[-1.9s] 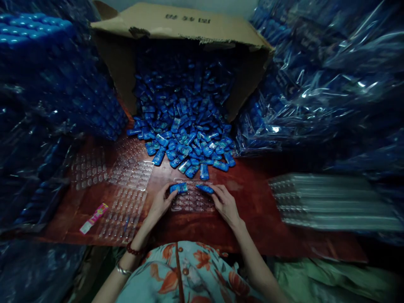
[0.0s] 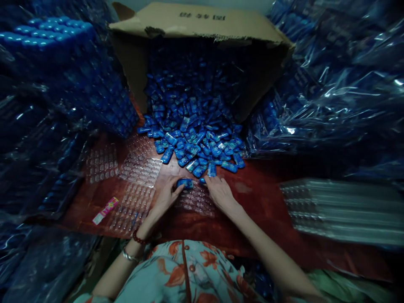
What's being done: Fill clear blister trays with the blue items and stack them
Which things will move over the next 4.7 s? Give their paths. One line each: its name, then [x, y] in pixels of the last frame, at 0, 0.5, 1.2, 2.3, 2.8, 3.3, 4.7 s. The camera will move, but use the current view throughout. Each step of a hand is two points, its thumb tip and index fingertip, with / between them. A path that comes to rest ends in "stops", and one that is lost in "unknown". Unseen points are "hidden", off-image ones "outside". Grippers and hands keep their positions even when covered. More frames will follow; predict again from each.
small blue bottle: [185, 183] [191, 181] [194, 177] [186, 185] stops
small blue bottle: [203, 180] [203, 181] [201, 180] [196, 186] stops
small blue bottle: hidden hidden hidden [194, 171] [179, 170] [182, 191] [183, 191]
small blue bottle: hidden hidden hidden [217, 198] [199, 194] [194, 194] [195, 191]
left hand: [183, 185]/[185, 177] [189, 185]/[186, 180] [192, 179]/[199, 178] [187, 175]/[198, 166] [175, 175]/[179, 167] [177, 195]/[184, 190] [182, 164]/[186, 160]
right hand: [209, 184]/[204, 178] [209, 184]/[203, 178] [207, 185]/[200, 179] [219, 198]/[217, 194] [209, 201]/[198, 193] [203, 200]/[198, 196] [198, 170]/[197, 168]

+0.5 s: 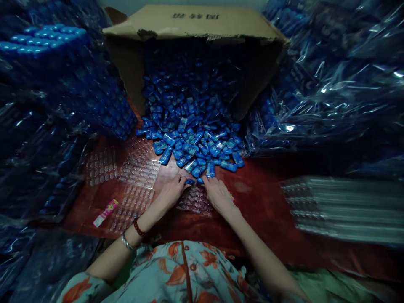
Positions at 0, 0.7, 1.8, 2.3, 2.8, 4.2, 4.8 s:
small blue bottle: [200, 181] [199, 180] [194, 186] stops
small blue bottle: hidden hidden [191, 171] [176, 171] [179, 192] stops
small blue bottle: hidden hidden [214, 198] [197, 194] [192, 194] stops
left hand: [187, 185]/[185, 180] [191, 179]/[198, 178] [186, 176]/[196, 167] [173, 176]/[178, 168] [175, 196]/[182, 190] [180, 164]/[185, 161] [158, 185]/[156, 180]
right hand: [208, 184]/[202, 178] [205, 185]/[199, 179] [218, 198]/[216, 194] [207, 202]/[196, 193] [202, 200]/[196, 196] [196, 171]/[195, 169] [217, 182]/[217, 179]

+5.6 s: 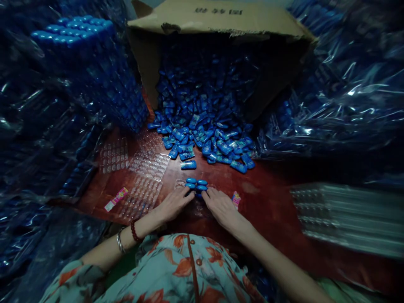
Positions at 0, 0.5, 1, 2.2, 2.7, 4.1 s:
small blue bottle: hidden hidden hidden hidden [168, 180] [191, 194]
small blue bottle: hidden hidden hidden [212, 196] [206, 198] [202, 199]
left hand: [188, 200]/[196, 196] [186, 197]/[194, 190] [187, 195]/[196, 188] [185, 150]/[183, 145] [164, 185]/[163, 181] [188, 159]/[186, 156]
right hand: [209, 200]/[202, 196] [211, 200]/[201, 193] [201, 199]/[197, 189] [215, 199]/[215, 194] [212, 202]/[203, 196] [209, 160]/[212, 155]

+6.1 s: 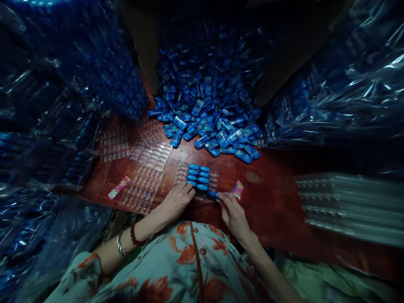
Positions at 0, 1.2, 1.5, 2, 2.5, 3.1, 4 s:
small blue bottle: [205, 169] [205, 169] [205, 169] [205, 169] [205, 169] [202, 161] [207, 161]
small blue bottle: [204, 174] [204, 174] [204, 174] [204, 174] [204, 174] [203, 166] [207, 166]
small blue bottle: [203, 180] [203, 180] [203, 180] [203, 180] [203, 180] [203, 172] [206, 172]
small blue bottle: [202, 187] [202, 187] [202, 187] [202, 187] [202, 187] [205, 178] [206, 178]
small blue bottle: [213, 194] [205, 188] [205, 188] [205, 188] [205, 188] [206, 185] [206, 183]
small blue bottle: hidden hidden [185, 152] [183, 189] [189, 189] [189, 194] [188, 196]
small blue bottle: hidden hidden [224, 161] [213, 188] hidden hidden [232, 197]
left hand: [190, 194]/[192, 196] [202, 144]/[196, 139] [185, 156]/[186, 153] [177, 193]/[180, 188] [183, 194]/[192, 191] [184, 198]/[188, 192] [182, 199]/[186, 193]
right hand: [221, 203]/[214, 195] [212, 152]/[216, 147] [223, 166]/[224, 160] [216, 196]/[217, 185] [216, 183]/[208, 176] [215, 179]/[208, 171] [234, 201]/[233, 194]

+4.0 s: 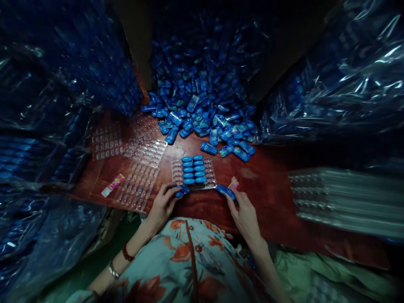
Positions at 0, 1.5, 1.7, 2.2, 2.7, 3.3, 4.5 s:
small blue bottle: [182, 192] [186, 183] [184, 186] stops
small blue bottle: [226, 192] [198, 184] [197, 188] stops
small blue bottle: hidden hidden hidden [173, 134] [174, 154] [182, 157] [177, 155]
small blue bottle: hidden [208, 147] [208, 147] [213, 148] [215, 161] [211, 158] [212, 162]
left hand: [177, 196]/[180, 189] [184, 191]/[196, 184] [176, 160]/[183, 153] [171, 140]/[174, 134] [173, 156]/[174, 156] [180, 160]/[183, 162] [163, 169]/[164, 163]
right hand: [228, 196]/[228, 189] [206, 192]/[200, 182] [221, 163]/[215, 159] [215, 153]/[216, 144] [218, 162]/[213, 157] [217, 163]/[206, 158] [222, 175]/[219, 169]

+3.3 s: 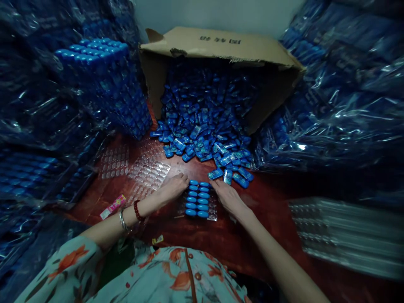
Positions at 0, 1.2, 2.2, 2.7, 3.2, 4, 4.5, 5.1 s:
small blue bottle: hidden [171, 188] [182, 184] stops
small blue bottle: hidden [220, 195] [211, 194] stops
small blue bottle: hidden hidden hidden hidden [165, 153] [174, 194] [179, 192] hidden
small blue bottle: hidden [229, 179] [229, 179] [228, 185] [215, 203] [210, 199] stops
left hand: [183, 184]/[185, 185] [167, 192]/[168, 185] [172, 185]/[182, 177] [170, 152]/[168, 148] [164, 156]/[162, 152] [167, 199]/[171, 194] [177, 198]/[179, 200] [221, 172]/[218, 164]
right hand: [218, 189]/[208, 182] [223, 201]/[220, 194] [216, 196]/[212, 187] [224, 185]/[227, 178] [220, 209]/[215, 202] [217, 204]/[208, 198] [215, 203]/[207, 196] [240, 195]/[249, 190]

